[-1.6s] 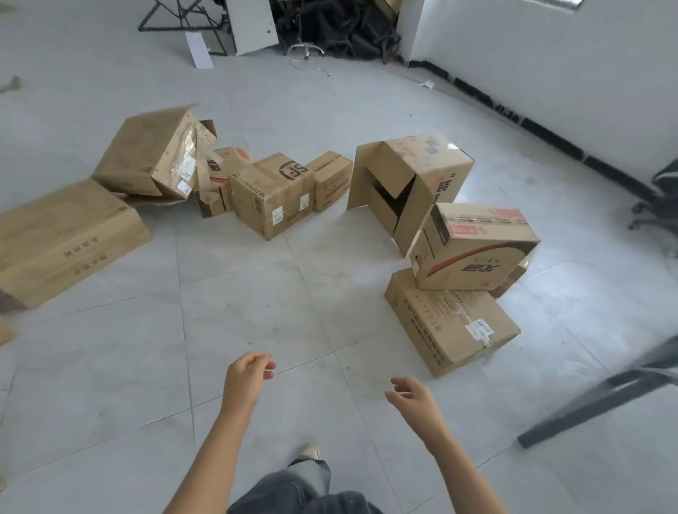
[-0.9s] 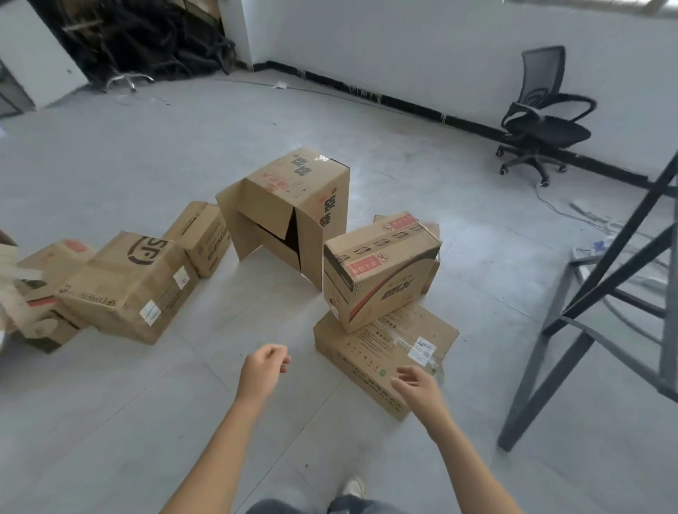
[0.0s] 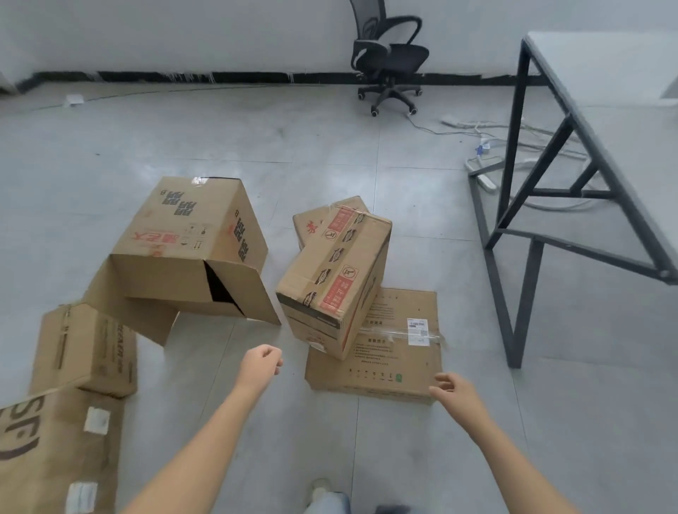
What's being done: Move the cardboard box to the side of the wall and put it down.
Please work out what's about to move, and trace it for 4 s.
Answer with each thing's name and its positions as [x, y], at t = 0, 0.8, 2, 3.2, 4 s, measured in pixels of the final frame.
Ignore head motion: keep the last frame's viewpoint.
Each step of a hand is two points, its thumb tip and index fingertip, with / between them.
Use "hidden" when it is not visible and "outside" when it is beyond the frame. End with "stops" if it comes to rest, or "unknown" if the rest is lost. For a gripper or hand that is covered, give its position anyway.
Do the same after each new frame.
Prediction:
cardboard box with computer tower drawing: [379, 348] [379, 348] [376, 346] [374, 348] [401, 415]
cardboard box with red and black stripe: [336, 278] [336, 278] [320, 276] [387, 272] [387, 272]
left hand: [275, 353]/[281, 362] [299, 363]/[292, 358] [318, 368]/[309, 365] [305, 328]/[294, 334] [295, 351]/[283, 343]
right hand: [429, 390]/[432, 380] [415, 384]/[432, 374] [426, 392]/[441, 375] [439, 324]/[454, 330] [564, 425]/[564, 437]

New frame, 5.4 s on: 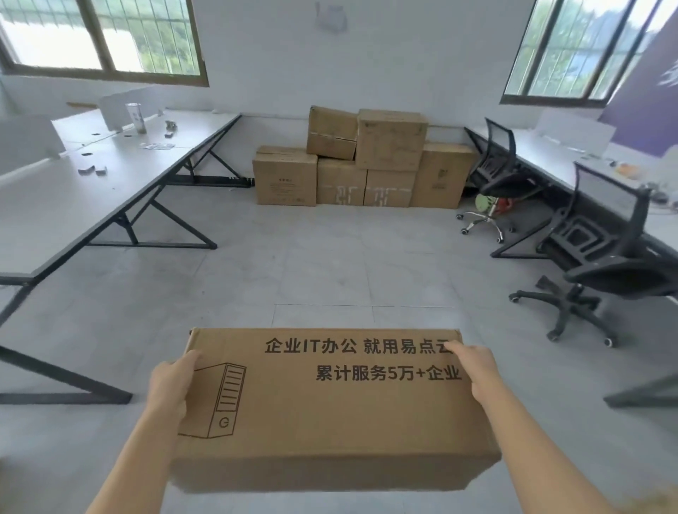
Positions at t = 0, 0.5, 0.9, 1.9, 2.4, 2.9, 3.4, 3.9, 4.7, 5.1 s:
cardboard box with computer tower drawing: [332, 405] [372, 337] [392, 260] [370, 185] [353, 155] [350, 144] [335, 135] [330, 114] stops
left hand: [201, 352]/[195, 367] [275, 286]/[269, 298] [315, 231]/[313, 237] [315, 170]/[315, 178] [309, 145]/[311, 147] [311, 132]/[312, 138] [300, 125]/[299, 131] [300, 104]/[301, 106] [308, 106]/[307, 109] [313, 110]/[310, 115]
right hand: [442, 345]/[446, 356] [461, 307]/[462, 310] [468, 251]/[473, 254] [409, 176]/[410, 176] [392, 156]/[393, 154] [381, 140]/[382, 143] [362, 131]/[364, 134] [357, 117]/[358, 118] [355, 108]/[359, 109] [340, 115]/[347, 114]

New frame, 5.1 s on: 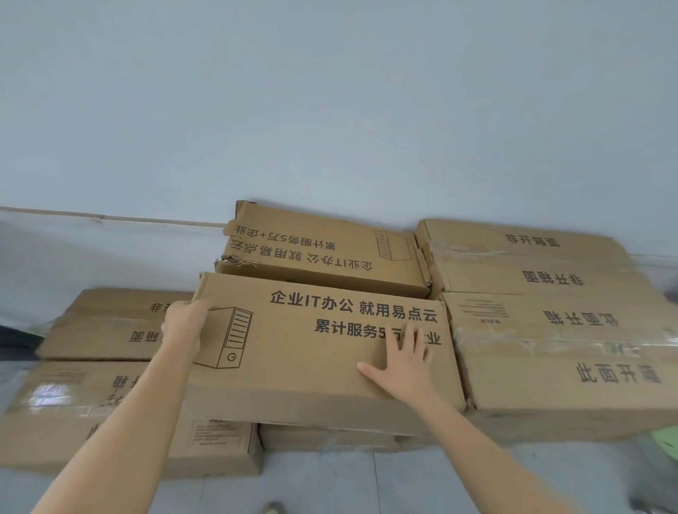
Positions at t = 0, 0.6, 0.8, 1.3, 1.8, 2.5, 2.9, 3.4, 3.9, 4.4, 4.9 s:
cardboard box with computer tower drawing: [323, 350] [320, 333] [320, 335] [314, 344] [301, 345] [301, 345] hidden hidden hidden hidden hidden
left hand: [214, 302]/[207, 307] [221, 297]/[213, 298] [221, 301]/[206, 297] [229, 311]/[217, 293] [301, 355]/[306, 344] outside outside unknown
right hand: [356, 358]/[388, 321] [351, 343]/[375, 347] [350, 349]/[372, 357] [356, 362]/[375, 340] [379, 391]/[401, 376] outside outside unknown

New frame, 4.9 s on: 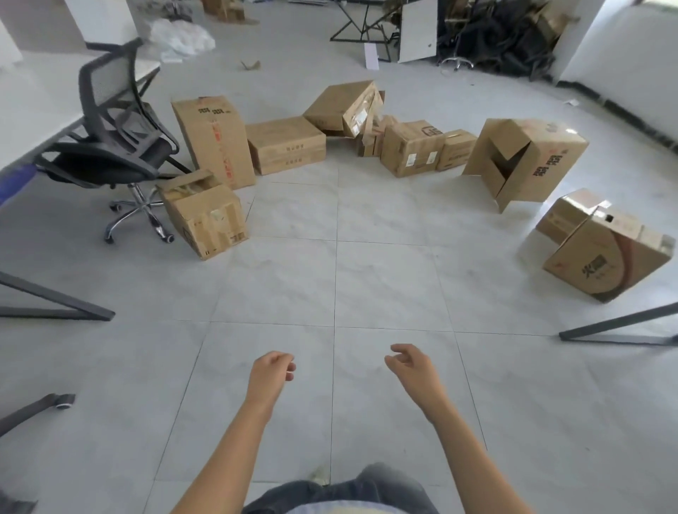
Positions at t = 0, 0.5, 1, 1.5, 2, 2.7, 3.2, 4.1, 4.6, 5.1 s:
left hand: [290, 358]/[294, 365] [343, 260]/[348, 263] [332, 215]/[337, 217] [316, 151]/[320, 150] [314, 124]/[317, 125] [298, 89]/[300, 89] [292, 88]/[294, 88] [278, 92]/[279, 93] [263, 139]/[254, 141] [265, 147]/[259, 152]
right hand: [388, 358]/[389, 349] [409, 257]/[408, 257] [388, 208]/[386, 209] [360, 160]/[359, 163] [350, 114]/[349, 116] [334, 94]/[335, 98] [333, 93]/[334, 97] [321, 95]/[322, 98] [314, 131]/[319, 129] [319, 141]/[323, 141]

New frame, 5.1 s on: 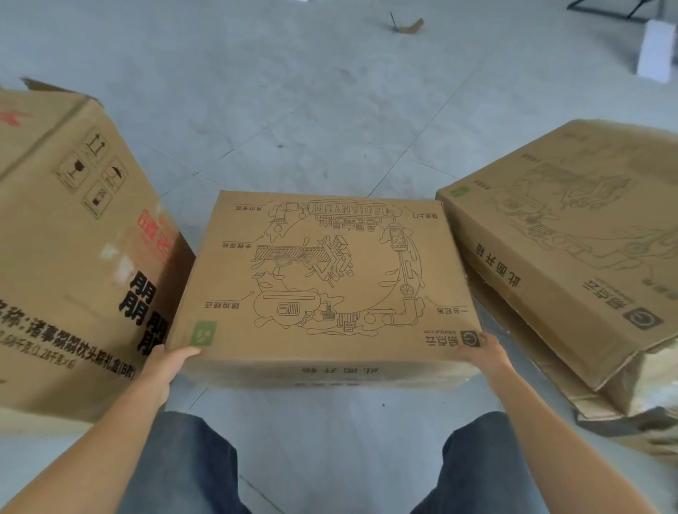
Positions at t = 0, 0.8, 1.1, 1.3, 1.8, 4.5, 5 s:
large taped cardboard box with circular illustration: [326, 288] [339, 290] [339, 301] [338, 275] [345, 307] hidden hidden
left hand: [202, 352]/[183, 350] [183, 291]/[157, 298] [136, 210]/[106, 208] [153, 217]/[96, 213] [148, 258]/[91, 274] unknown
right hand: [452, 354]/[471, 342] [502, 310]/[516, 292] [523, 236]/[552, 206] [513, 210]/[550, 201] [530, 230]/[571, 251] unknown

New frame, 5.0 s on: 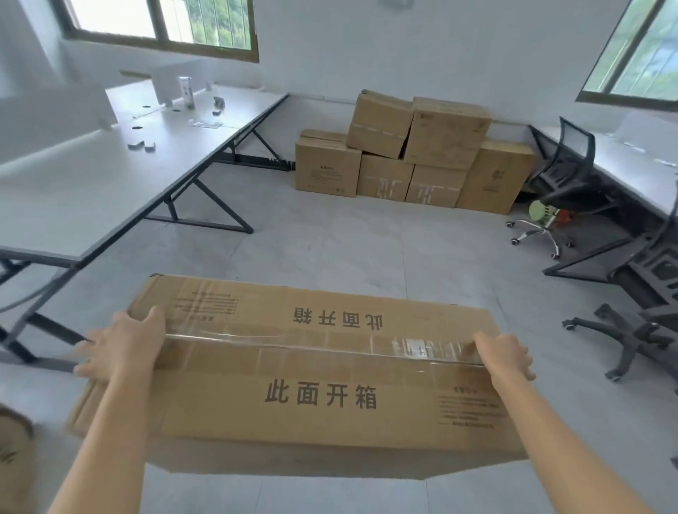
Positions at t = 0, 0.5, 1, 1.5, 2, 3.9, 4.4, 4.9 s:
large taped cardboard box with circular illustration: [312, 373] [334, 257] [311, 198] [303, 159] [311, 136] [317, 76] [321, 74] [323, 87]
left hand: [150, 311]/[124, 327] [232, 212]/[211, 227] [229, 172]/[214, 184] [241, 133]/[228, 139] [259, 114]/[248, 120] [283, 59]/[275, 69] [293, 58]/[288, 62] [299, 77]/[292, 78]
right hand: [478, 342]/[493, 348] [437, 232]/[448, 237] [388, 173]/[398, 179] [373, 151]/[379, 156] [366, 129]/[370, 136] [350, 66]/[352, 66] [356, 76]/[356, 76] [336, 79]/[340, 80]

